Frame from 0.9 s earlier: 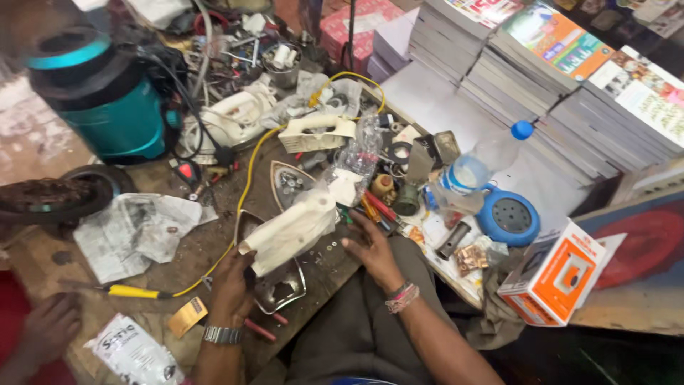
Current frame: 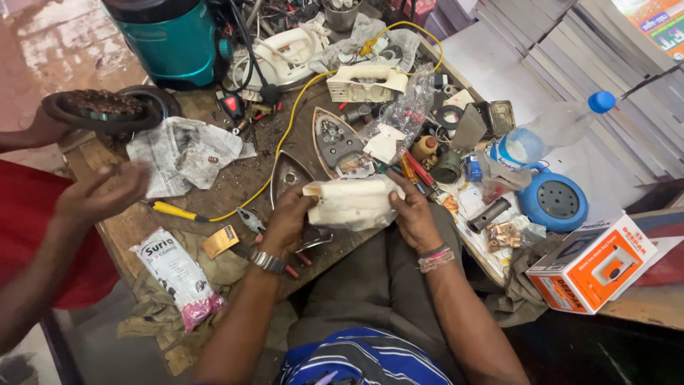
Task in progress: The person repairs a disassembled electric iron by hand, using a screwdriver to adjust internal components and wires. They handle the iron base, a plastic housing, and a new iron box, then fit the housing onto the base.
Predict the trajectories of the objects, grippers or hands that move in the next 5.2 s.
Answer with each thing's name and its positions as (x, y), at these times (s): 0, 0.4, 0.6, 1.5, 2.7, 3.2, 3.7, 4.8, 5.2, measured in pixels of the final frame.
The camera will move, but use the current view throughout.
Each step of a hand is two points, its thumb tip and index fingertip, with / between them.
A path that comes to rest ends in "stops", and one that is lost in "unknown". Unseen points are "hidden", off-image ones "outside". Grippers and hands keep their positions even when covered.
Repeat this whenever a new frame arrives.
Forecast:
cream plastic iron housing: (351, 201) (352, 195) (361, 189) (367, 183) (349, 193) (337, 191) (269, 188) (341, 183) (360, 185)
clear plastic bag: (355, 209) (355, 203) (363, 196) (359, 173) (345, 197) (348, 196) (358, 167) (390, 117) (390, 117)
left hand: (316, 197)/(323, 185) (321, 201)/(311, 168) (329, 194)/(323, 172) (341, 202)/(335, 181) (321, 202)/(316, 181) (313, 181)/(308, 158) (235, 185)/(209, 153) (364, 230)/(329, 201) (378, 248)/(342, 204)
right hand: (391, 193)/(389, 171) (377, 204)/(383, 175) (384, 196)/(388, 173) (390, 192)/(393, 170) (376, 200)/(379, 178) (394, 189)/(395, 183) (397, 152)/(393, 149) (358, 214)/(362, 186) (358, 224)/(380, 181)

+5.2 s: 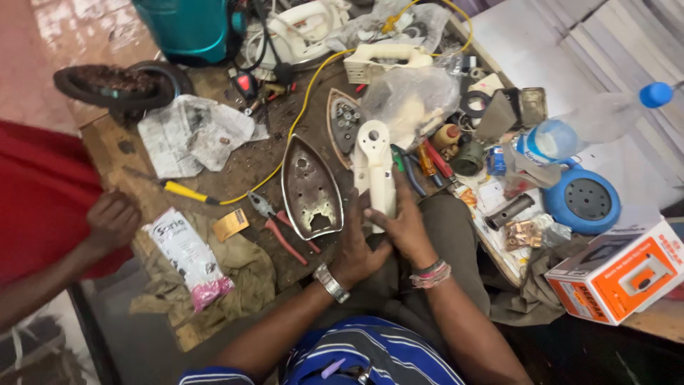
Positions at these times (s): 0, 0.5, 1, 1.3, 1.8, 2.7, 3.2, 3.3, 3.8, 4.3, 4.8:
cream plastic iron housing: (374, 173) (377, 175) (355, 171) (343, 177) (357, 173) (361, 169) stops
chrome iron base cover: (311, 189) (310, 180) (301, 183) (312, 181) (327, 179) (336, 176) (329, 170) (328, 169) (330, 166) (336, 165) (338, 165)
left hand: (389, 240)/(354, 193) (347, 196)/(307, 153) (273, 188)/(296, 166) (310, 190)/(326, 173) (318, 183)/(334, 178) (322, 170)/(328, 147) (304, 162)/(322, 147) (295, 162)/(319, 151) (304, 164)/(327, 156) (319, 167)/(327, 146) (323, 165)/(327, 139)
right hand: (370, 213)/(395, 170) (398, 191)/(388, 186) (374, 189)/(371, 172) (360, 197)/(365, 172) (376, 194)/(385, 167) (382, 190)/(381, 165) (387, 187)/(384, 162) (389, 186)/(386, 162) (391, 185)/(387, 161) (386, 187)/(387, 159) (382, 190)/(388, 161)

